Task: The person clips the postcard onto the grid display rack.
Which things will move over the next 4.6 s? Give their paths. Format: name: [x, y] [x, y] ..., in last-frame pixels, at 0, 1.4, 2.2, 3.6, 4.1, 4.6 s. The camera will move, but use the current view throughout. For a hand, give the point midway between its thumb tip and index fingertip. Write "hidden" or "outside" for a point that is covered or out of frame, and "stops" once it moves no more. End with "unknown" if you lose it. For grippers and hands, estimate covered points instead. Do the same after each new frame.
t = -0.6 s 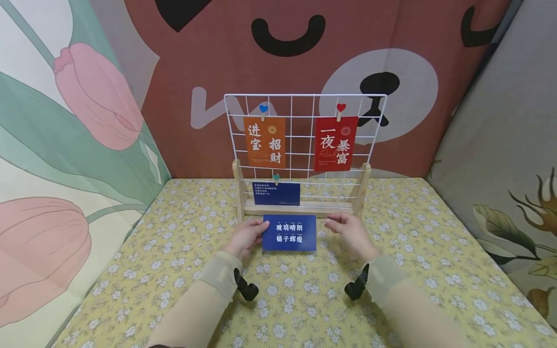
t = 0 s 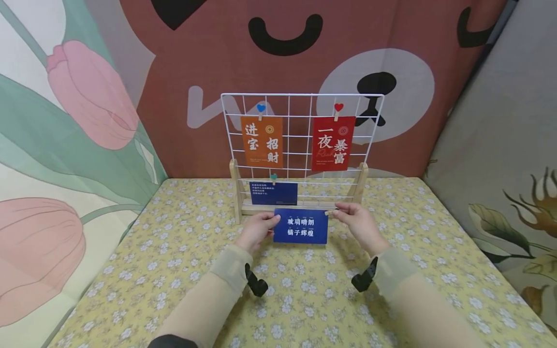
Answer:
blue postcard with large white characters: [300, 226] [321, 201] [321, 197] stops
small wooden clip with dark heart: [330, 213] [340, 192] [334, 184] [328, 183] stops
left hand: [282, 217] [304, 195] [305, 190] stops
right hand: [337, 208] [348, 189] [339, 183] [335, 183] [333, 182] [330, 180]

